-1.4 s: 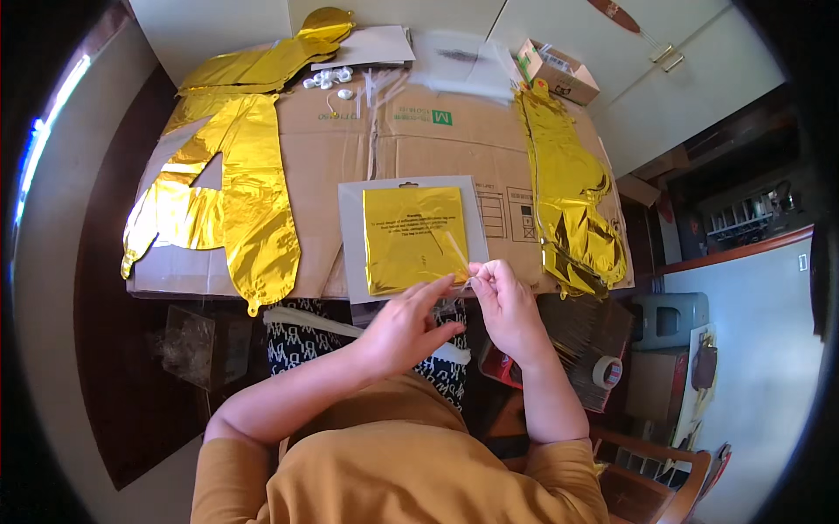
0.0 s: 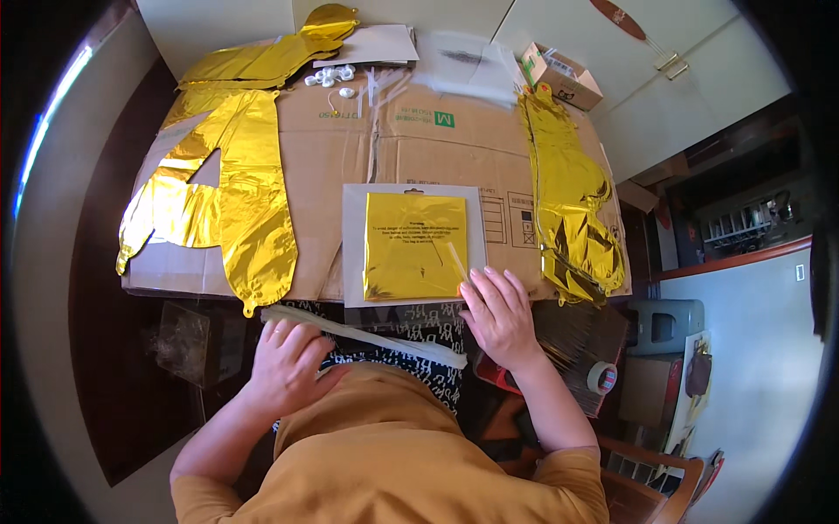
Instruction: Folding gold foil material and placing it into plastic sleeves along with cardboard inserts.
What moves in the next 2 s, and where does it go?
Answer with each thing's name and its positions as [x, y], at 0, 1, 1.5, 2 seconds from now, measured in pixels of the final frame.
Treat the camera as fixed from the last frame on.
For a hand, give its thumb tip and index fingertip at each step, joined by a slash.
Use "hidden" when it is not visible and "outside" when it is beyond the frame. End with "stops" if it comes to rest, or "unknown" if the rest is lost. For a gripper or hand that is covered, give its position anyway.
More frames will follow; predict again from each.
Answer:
left hand: [332, 370]/[331, 339] [365, 313]/[364, 301] [348, 296]/[347, 285] [397, 312]/[425, 279]
right hand: [468, 315]/[465, 285] [475, 315]/[476, 282] [472, 290]/[488, 276] [473, 301]/[497, 282]

